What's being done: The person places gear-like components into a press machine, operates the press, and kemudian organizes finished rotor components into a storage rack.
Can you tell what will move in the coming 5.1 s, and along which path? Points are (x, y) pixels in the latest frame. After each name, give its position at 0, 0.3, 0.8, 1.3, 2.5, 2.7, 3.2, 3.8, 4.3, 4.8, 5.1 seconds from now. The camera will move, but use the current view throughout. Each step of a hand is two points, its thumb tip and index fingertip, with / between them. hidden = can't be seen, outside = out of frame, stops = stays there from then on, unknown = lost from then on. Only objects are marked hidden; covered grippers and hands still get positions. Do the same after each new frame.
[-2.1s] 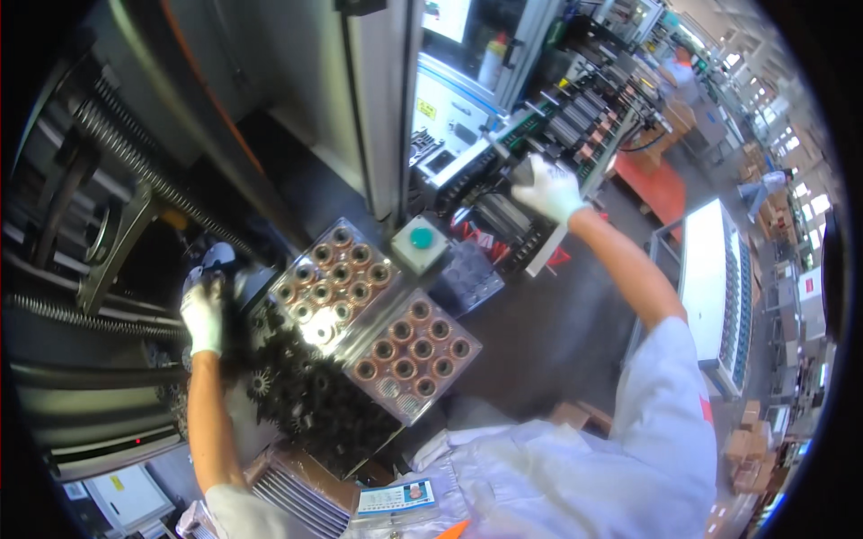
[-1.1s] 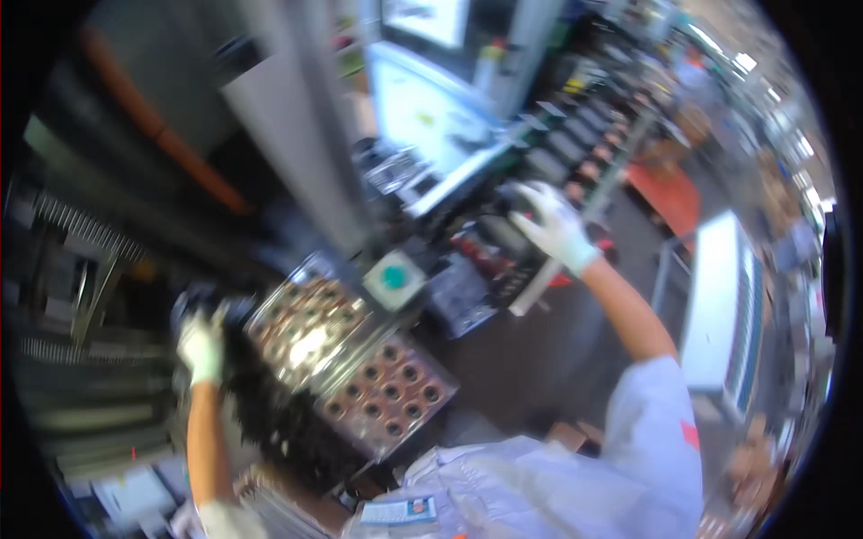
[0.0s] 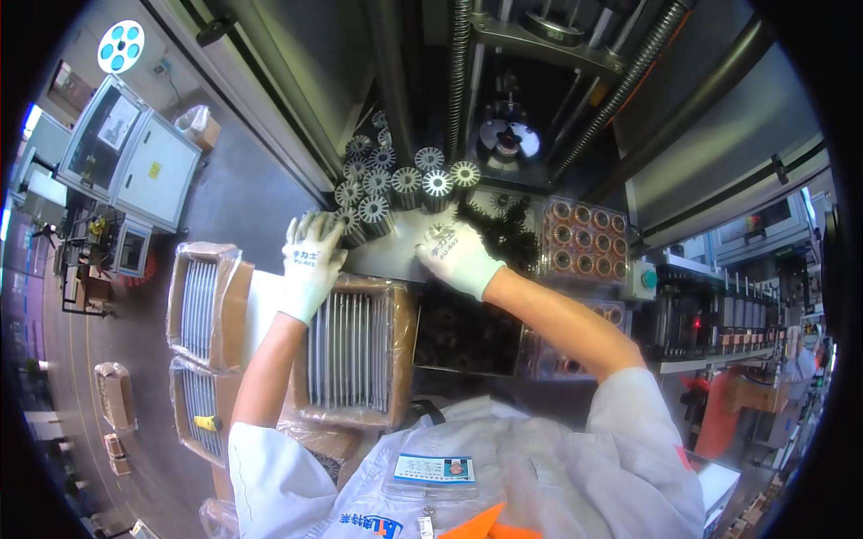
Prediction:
black toothed plastic end cap: hidden (471, 261) (536, 94) (510, 109) hidden hidden hidden hidden hidden hidden hidden
gear-like steel rotor core: (332, 226) (345, 227) (378, 237) (451, 159) (519, 121) stops
black toothed plastic end cap: hidden hidden hidden hidden (478, 221) (479, 213) (519, 113) (516, 111) (528, 109) stops
steel shaft: hidden hidden hidden hidden hidden hidden (355, 319) (358, 272) (545, 21) outside outside
left hand: (340, 254)/(340, 223) (345, 245)/(343, 224) (373, 260)/(358, 244) (455, 181)/(435, 158) (464, 182)/(451, 161) (362, 311)/(351, 292) (367, 326)/(355, 313) (369, 302)/(361, 282) (549, 49)/(540, 55) (557, 11)/(532, 21) (554, 229)/(562, 202)
right hand: (433, 259)/(431, 253) (481, 272)/(472, 256) (547, 102)/(544, 81) (525, 110)/(520, 94) (484, 229)/(491, 218) (486, 218)/(490, 213) (534, 127)/(526, 111) (540, 129)/(522, 102) (618, 284)/(614, 265) (665, 311)/(672, 288) (647, 295)/(643, 282)

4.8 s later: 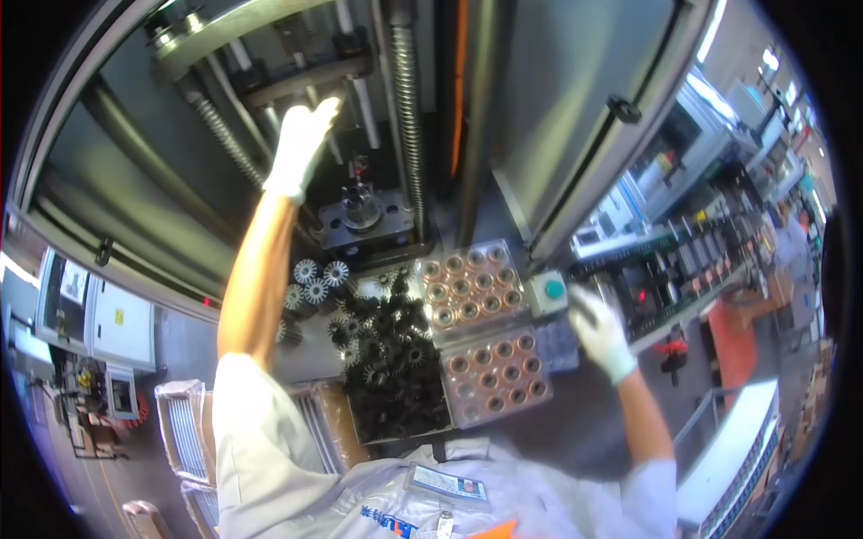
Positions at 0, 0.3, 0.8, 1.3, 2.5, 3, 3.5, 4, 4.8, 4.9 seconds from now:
steel shaft: (313, 98) (293, 75) hidden hidden hidden hidden hidden hidden hidden hidden
finished rotor with teal insulation: hidden hidden hidden hidden (739, 225) (726, 226) (744, 223) (754, 226) (796, 313) (797, 324)
finished rotor with teal insulation: hidden hidden hidden hidden (763, 221) (748, 216) (755, 214) (763, 214) (795, 277) (797, 289)
finished rotor with teal insulation: hidden hidden hidden hidden (742, 221) (742, 221) (742, 221) (763, 252) (789, 307) (791, 318)
finished rotor with teal insulation: hidden hidden hidden hidden (747, 218) (747, 218) (747, 218) (763, 246) (785, 295) (788, 306)
left hand: (335, 100)/(322, 120) (394, 310)/(396, 281) (591, 423)/(585, 403) (677, 428)/(669, 420) (747, 226)/(732, 223) (729, 222)/(724, 225) (747, 220)/(739, 221) (760, 227)/(750, 224) (800, 307)/(793, 306) (801, 318)/(794, 318)
right hand: (574, 315)/(574, 290) (557, 304)/(548, 293) (603, 343)/(600, 323) (668, 403)/(661, 396) (768, 270)/(762, 265) (747, 213)/(739, 212) (749, 211)/(746, 214) (762, 221)/(754, 219) (794, 275)/(786, 290) (796, 284)/(788, 300)

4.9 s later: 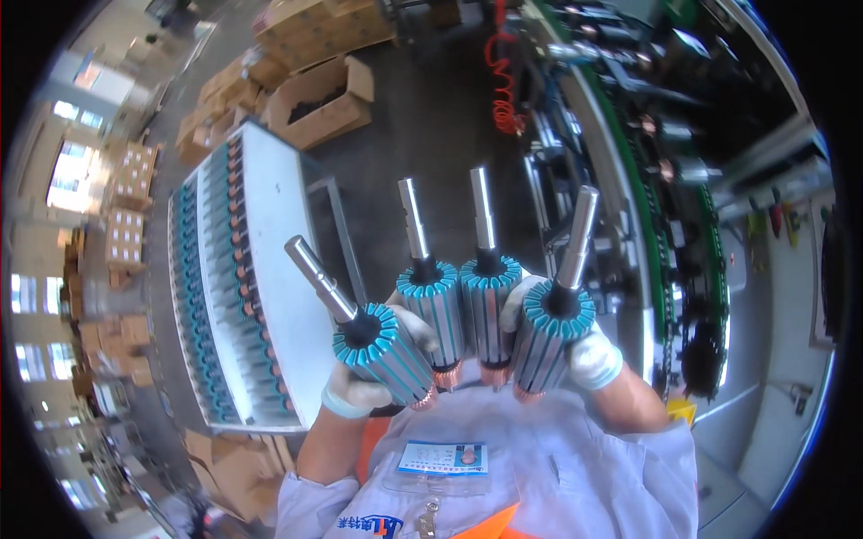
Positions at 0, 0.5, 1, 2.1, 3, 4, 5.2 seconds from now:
finished rotor with teal insulation: (382, 350) (233, 333) (224, 370) (264, 388) hidden hidden hidden
finished rotor with teal insulation: (552, 331) (249, 274) (207, 330) (242, 333) hidden hidden hidden
finished rotor with teal insulation: (433, 310) (247, 304) (227, 355) (258, 368) hidden hidden hidden
finished rotor with teal insulation: (489, 307) (258, 282) (230, 342) (255, 348) hidden hidden hidden
finished rotor with teal insulation: (676, 131) (676, 131) (676, 131) (676, 131) (676, 131) (587, 112) (205, 366)
finished rotor with teal insulation: (692, 171) (692, 171) (692, 171) (692, 171) (692, 171) (624, 139) (196, 338)
left hand: (383, 407)/(416, 350) (225, 345)/(252, 315) (218, 366)/(223, 356) (252, 381)/(249, 380) (558, 181)/(568, 146) (599, 119)/(585, 106) (224, 364)/(196, 356)
right hand: (571, 365)/(511, 320) (240, 271)/(259, 281) (210, 333)/(221, 343) (240, 346)/(238, 335) (648, 185)/(648, 186) (614, 119)/(616, 118) (187, 355)/(199, 345)

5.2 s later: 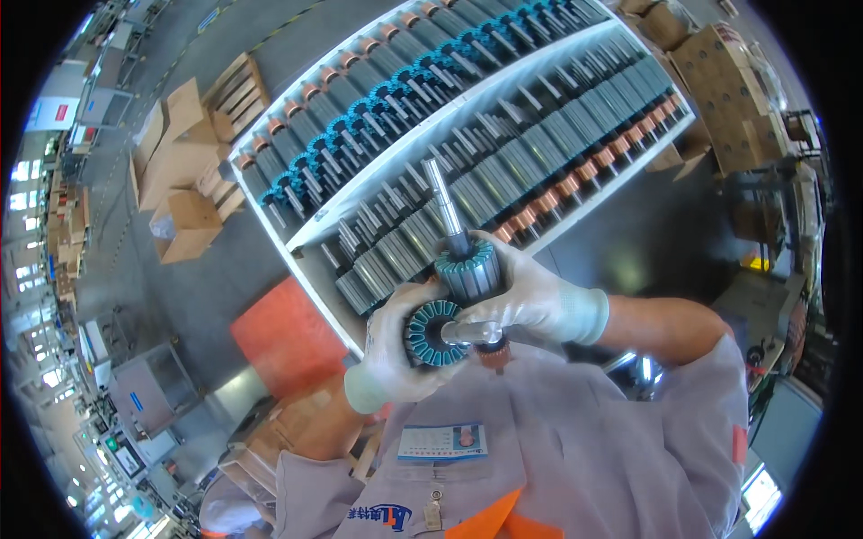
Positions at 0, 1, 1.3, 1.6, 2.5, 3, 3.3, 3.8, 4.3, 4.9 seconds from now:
finished rotor with teal insulation: (437, 334) (392, 307) (385, 313) (368, 305) (338, 305) (340, 307) (339, 307) (342, 304) (341, 306) hidden
finished rotor with teal insulation: (472, 279) (431, 270) (422, 282) (410, 279) (359, 285) (356, 287) (361, 288) (366, 292) (365, 296) hidden
left hand: (458, 356)/(435, 290) (421, 336)/(392, 277) (414, 337)/(392, 287) (391, 315)/(373, 285) (359, 303)/(338, 298) (358, 316)/(328, 302) (363, 331)/(317, 288) (360, 332)/(330, 287) (365, 331)/(326, 291) (384, 231)/(386, 214)
right hand: (457, 330)/(444, 257) (402, 276)/(407, 253) (393, 282)/(399, 268) (389, 295)/(399, 254) (351, 295)/(360, 256) (348, 284)/(353, 256) (381, 304)/(353, 262) (389, 309)/(357, 272) (433, 227)/(422, 207) (585, 239)/(583, 222)

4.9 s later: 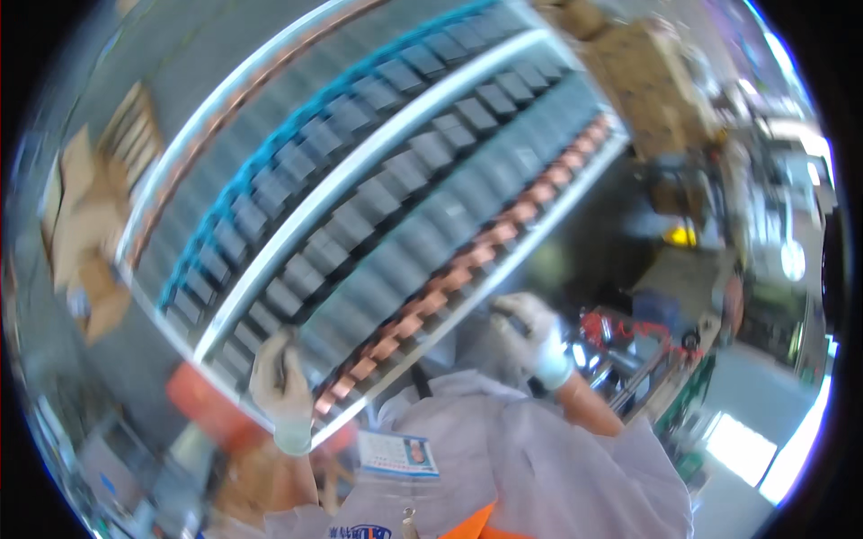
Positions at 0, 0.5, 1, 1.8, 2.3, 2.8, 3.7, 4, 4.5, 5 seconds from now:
copper commutator ring: hidden hidden hidden (735, 279) (757, 280) (753, 270) hidden hidden hidden (748, 314)
rotor with steel shaft and copper commutator: hidden hidden hidden (746, 319) (746, 319) (740, 327) (699, 395) (676, 416) hidden hidden
left hand: (283, 351)/(280, 333) (617, 224)/(614, 210) (696, 216)/(695, 213) (725, 276)/(726, 278) (751, 278)/(747, 278) (746, 266)/(744, 264) (731, 317)/(731, 319) (731, 315)/(732, 315) (730, 314)/(731, 320) (747, 251)/(748, 255)
right hand: (496, 321)/(493, 305) (648, 281)/(647, 271) (692, 254)/(690, 252) (717, 286)/(714, 288) (746, 306)/(741, 320) (740, 321)/(738, 332) (688, 389)/(686, 404) (666, 403)/(663, 420) (703, 376)/(707, 389) (743, 281)/(744, 284)

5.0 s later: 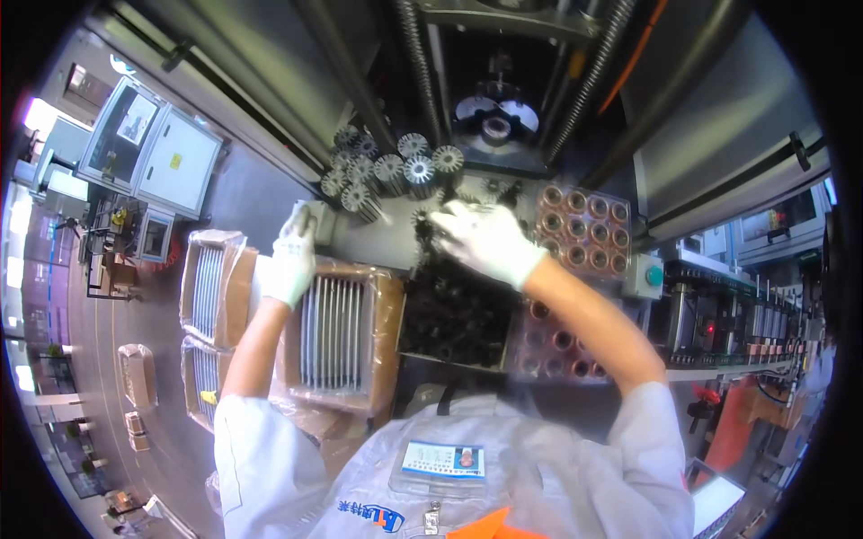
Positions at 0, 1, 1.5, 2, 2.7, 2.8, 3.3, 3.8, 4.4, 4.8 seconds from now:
black toothed plastic end cap: (431, 226) (529, 128) (507, 91) hidden hidden hidden hidden hidden hidden hidden
gear-like steel rotor core: (359, 201) (360, 217) (427, 159) (504, 64) (501, 101) stops
black toothed plastic end cap: hidden hidden hidden hidden hidden hidden (463, 210) (505, 84) stops
steel shaft: hidden hidden hidden hidden hidden hidden hidden (351, 331) (457, 89) outside
left hand: (306, 238)/(305, 218) (361, 239)/(352, 221) (427, 183)/(407, 163) (506, 76)/(502, 53) (360, 257)/(354, 243) (352, 301)/(346, 286) (370, 298)/(364, 292) (363, 359)/(363, 352) (478, 123)/(479, 119) outside/(507, 1)
right hand: (443, 245)/(439, 222) (528, 135)/(523, 113) (522, 90)/(514, 77) (540, 224)/(538, 203) (428, 219)/(428, 219) (424, 218)/(423, 218) (468, 219)/(461, 209) (520, 84)/(514, 72) (532, 111)/(523, 81) (639, 350)/(638, 336)

